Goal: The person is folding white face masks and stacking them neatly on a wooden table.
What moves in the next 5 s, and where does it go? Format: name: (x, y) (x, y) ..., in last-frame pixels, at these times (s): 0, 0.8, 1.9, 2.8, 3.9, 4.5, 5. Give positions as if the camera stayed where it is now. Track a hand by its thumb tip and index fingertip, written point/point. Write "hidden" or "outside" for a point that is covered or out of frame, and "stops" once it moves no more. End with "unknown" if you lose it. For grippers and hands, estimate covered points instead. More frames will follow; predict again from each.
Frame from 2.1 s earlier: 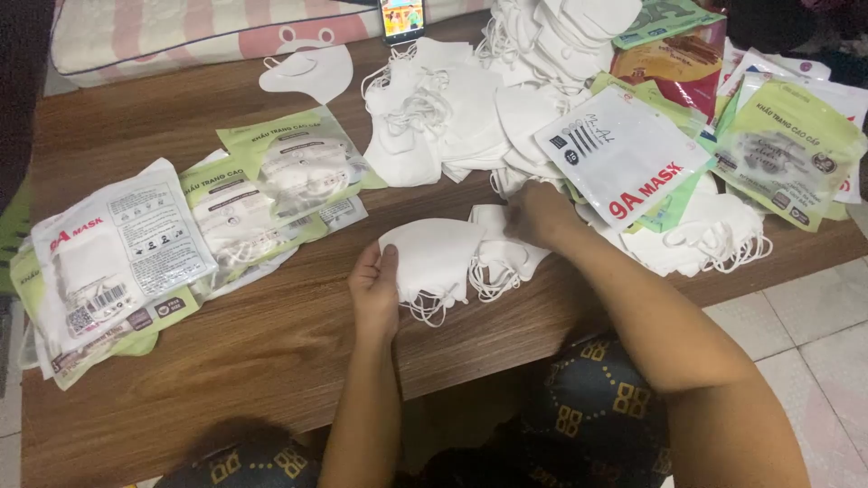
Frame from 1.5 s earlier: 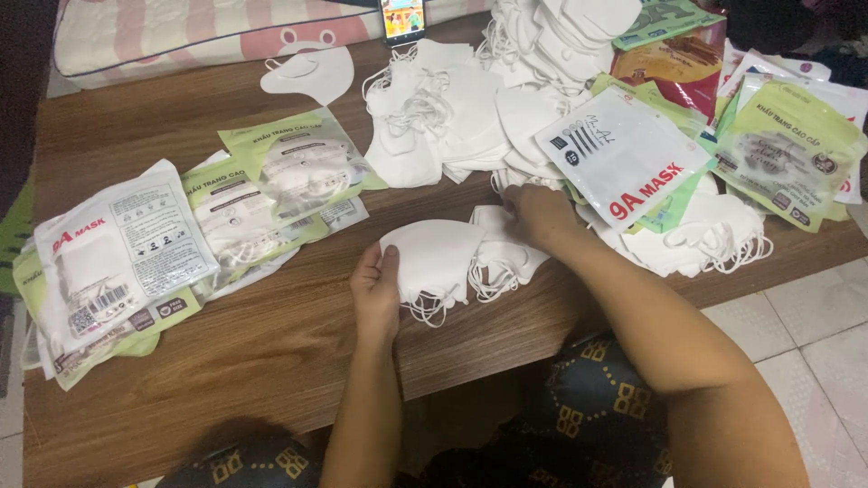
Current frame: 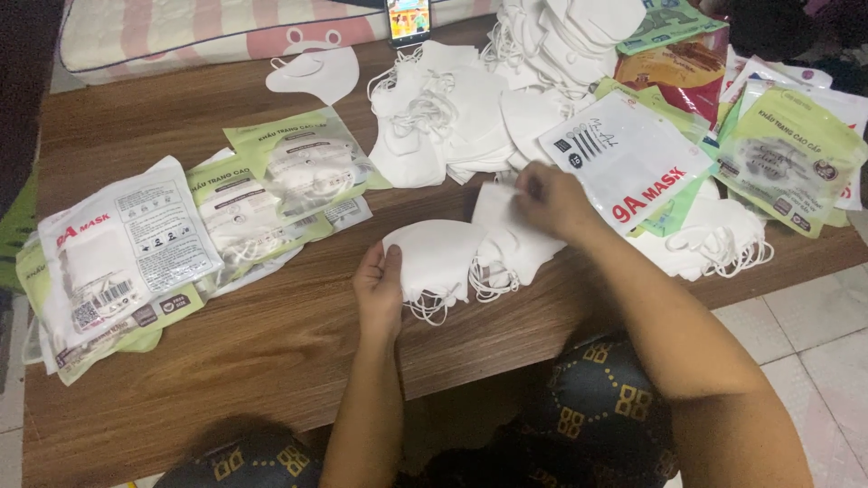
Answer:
stack of folded white masks: (433, 262) (446, 276) (430, 257) (429, 269) (392, 267) (402, 274) (409, 270)
white face mask: (515, 228) (466, 270) (432, 252) (430, 263) hidden hidden hidden
white face mask: hidden hidden (507, 242) (496, 242) (449, 283) (410, 274) (415, 269)
left hand: (392, 247)/(398, 237) (416, 251)/(428, 239) (404, 253)/(399, 230) (408, 276)/(412, 258) (398, 253)/(395, 241) (373, 256)/(377, 252) (380, 251)/(388, 249)
right hand: (522, 202)/(520, 191) (462, 241)/(461, 238) (512, 229)/(510, 206) (504, 229)/(499, 207) (452, 251)/(453, 241) (500, 238)/(501, 218) (500, 240)/(500, 219)

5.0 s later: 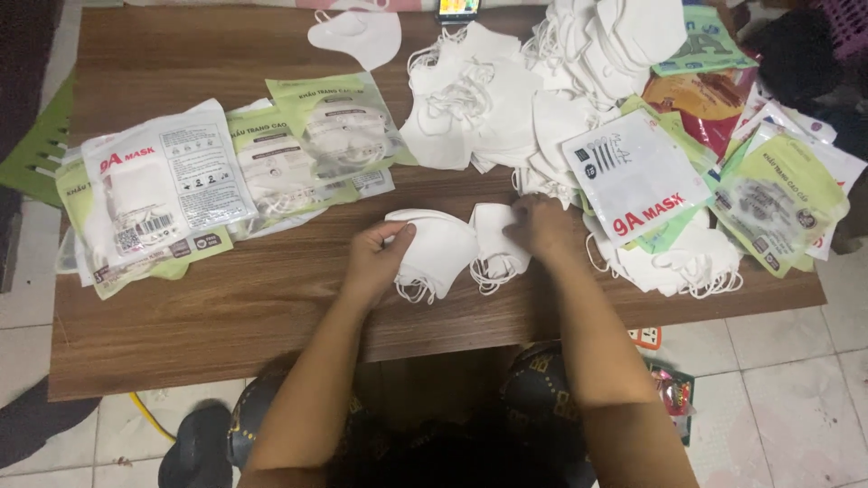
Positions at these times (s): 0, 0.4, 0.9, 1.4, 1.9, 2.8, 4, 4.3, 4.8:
white face mask: (499, 237) (498, 235) (453, 257) (442, 265) (434, 257) (422, 248) hidden hidden hidden
white face mask: hidden hidden (511, 214) (511, 214) (496, 235) (491, 238) (445, 267) (436, 263) (427, 257)
white face mask: hidden hidden hidden hidden hidden hidden (511, 221) (511, 221) (495, 239)
right hand: (514, 234)/(517, 214) (511, 230)/(513, 218) (458, 248)/(460, 238) (443, 254)/(446, 248) (512, 225)/(514, 206) (498, 215)/(498, 208) (451, 242)/(450, 235) (464, 232)/(465, 222) (510, 226)/(512, 210)

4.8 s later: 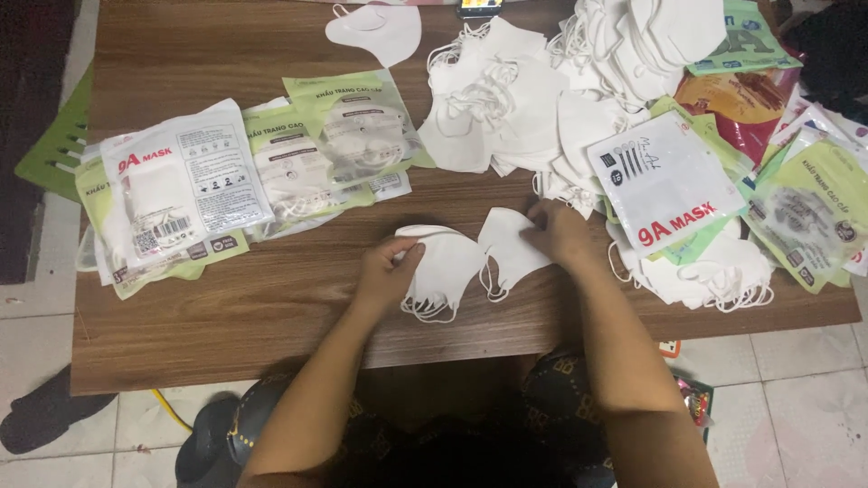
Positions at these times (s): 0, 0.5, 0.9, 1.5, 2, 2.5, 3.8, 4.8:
stack of folded white masks: (439, 267) (431, 261) (442, 270) (432, 261) (418, 254) (422, 260) stops
bundle of white masks: hidden hidden hidden (459, 124) (457, 118) (508, 192) (519, 229) (494, 264)
white face mask: (513, 247) (502, 250) (458, 273) (436, 263) (419, 257) (424, 261) stops
left hand: (421, 245)/(425, 241) (416, 243)/(421, 238) (423, 247)/(430, 243) (414, 244)/(417, 238) (399, 239)/(403, 233) stops
right hand: (529, 233)/(531, 216) (514, 229)/(517, 218) (468, 252)/(469, 245) (485, 201)/(474, 175) (471, 163)/(461, 141) (552, 181)/(543, 166) (556, 213)/(553, 187) (483, 249)/(470, 213)

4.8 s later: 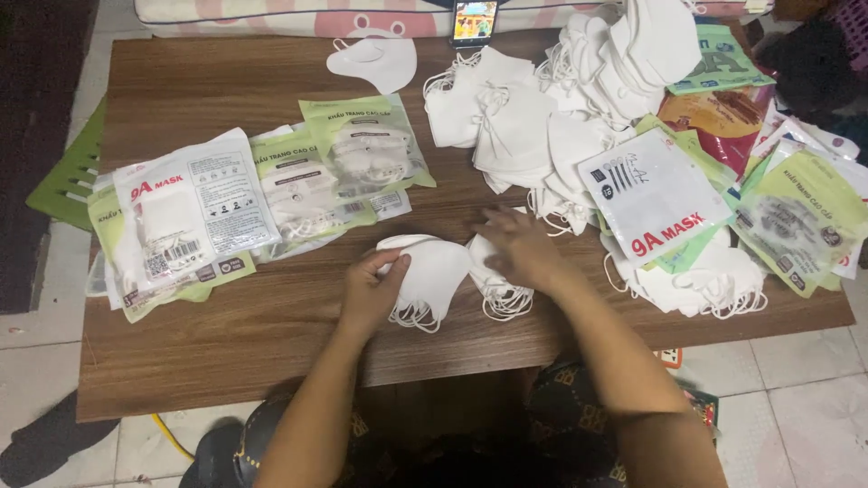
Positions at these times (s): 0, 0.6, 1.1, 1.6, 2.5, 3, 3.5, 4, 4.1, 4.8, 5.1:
stack of folded white masks: (427, 275) (432, 279) (433, 279) (435, 289) (436, 282) (440, 286) (440, 288) (440, 288) (440, 288) (439, 286) (433, 287)
bundle of white masks: (499, 271) (518, 271) stops
white face mask: hidden hidden (530, 248) (478, 300) (441, 282) (444, 286) (444, 288) (444, 288) (444, 288) (443, 286) hidden
white face mask: hidden hidden hidden hidden hidden (525, 253) (525, 253) (525, 253) (525, 253) (534, 254) (490, 296)
left hand: (407, 260)/(408, 255) (409, 262)/(412, 257) (411, 262)/(415, 256) (425, 268)/(428, 264) stops
right hand: (484, 263)/(470, 229) (525, 251)/(532, 231) (529, 241)/(531, 224) (467, 281)/(465, 269) (504, 242)/(501, 231) (524, 247)/(523, 227) (525, 247)/(525, 227) (525, 246)/(523, 219) (525, 245)/(524, 219) (539, 229)/(538, 221) (484, 272)/(482, 262)

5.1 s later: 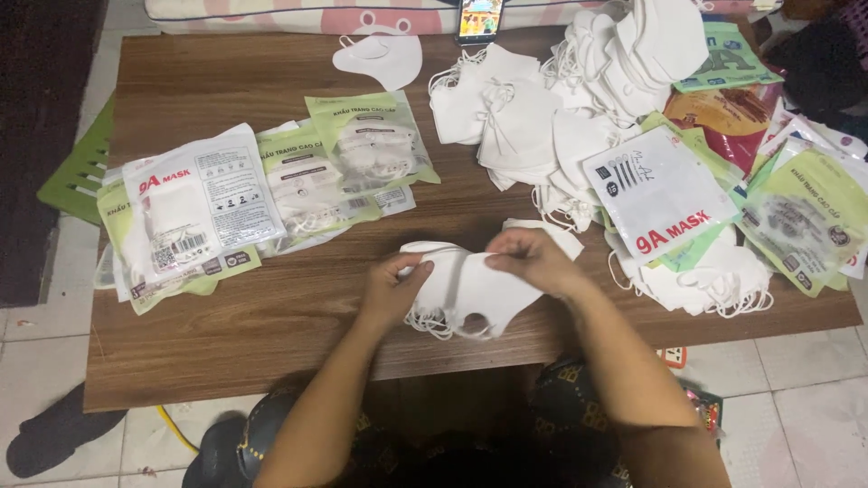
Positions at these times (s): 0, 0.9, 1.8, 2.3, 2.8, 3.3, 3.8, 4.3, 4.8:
white face mask: (494, 291) (463, 290) (450, 283) (450, 284) (450, 284) (450, 283) (450, 282) hidden hidden
white face mask: hidden hidden (530, 249) (530, 249) (530, 249) (530, 249) (533, 247) (493, 296) (465, 295)
right hand: (488, 267)/(486, 257) (472, 261)/(467, 253) (531, 244)/(534, 219) (531, 242)/(532, 217) (532, 242)/(533, 223) (531, 243)/(537, 222) (541, 231)/(535, 218) (485, 277)/(482, 267) (459, 274)/(457, 270)

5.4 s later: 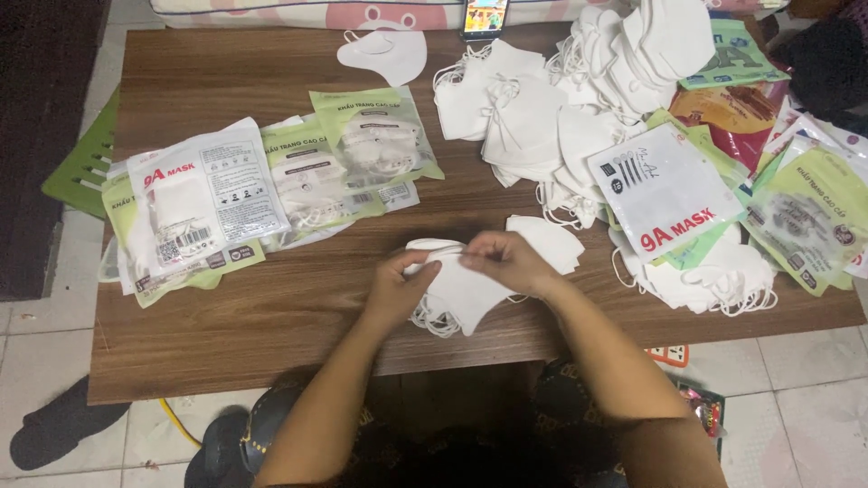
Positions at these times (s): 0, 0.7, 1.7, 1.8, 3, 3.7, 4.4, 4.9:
stack of folded white masks: (452, 282) (451, 280) (435, 263) (434, 266) (441, 281) (346, 239) (412, 256) (425, 253)
white face mask: (468, 287) (458, 282) (451, 266) (452, 270) hidden hidden hidden hidden
white face mask: hidden (529, 248) (534, 252) (528, 267) (458, 288) hidden hidden hidden
left hand: (440, 266)/(441, 258) (434, 266)/(435, 260) (429, 255)/(426, 251) (431, 256)/(431, 248) (450, 276)/(448, 240) (326, 239)/(327, 222) (407, 254)/(406, 240) (423, 251)/(422, 239)
right hand: (462, 263)/(460, 259) (529, 246)/(530, 218) (543, 224)/(542, 220) (530, 236)/(530, 229) (458, 283)/(459, 262) (427, 253)/(426, 223) (537, 239)/(538, 206) (529, 231)/(529, 221)

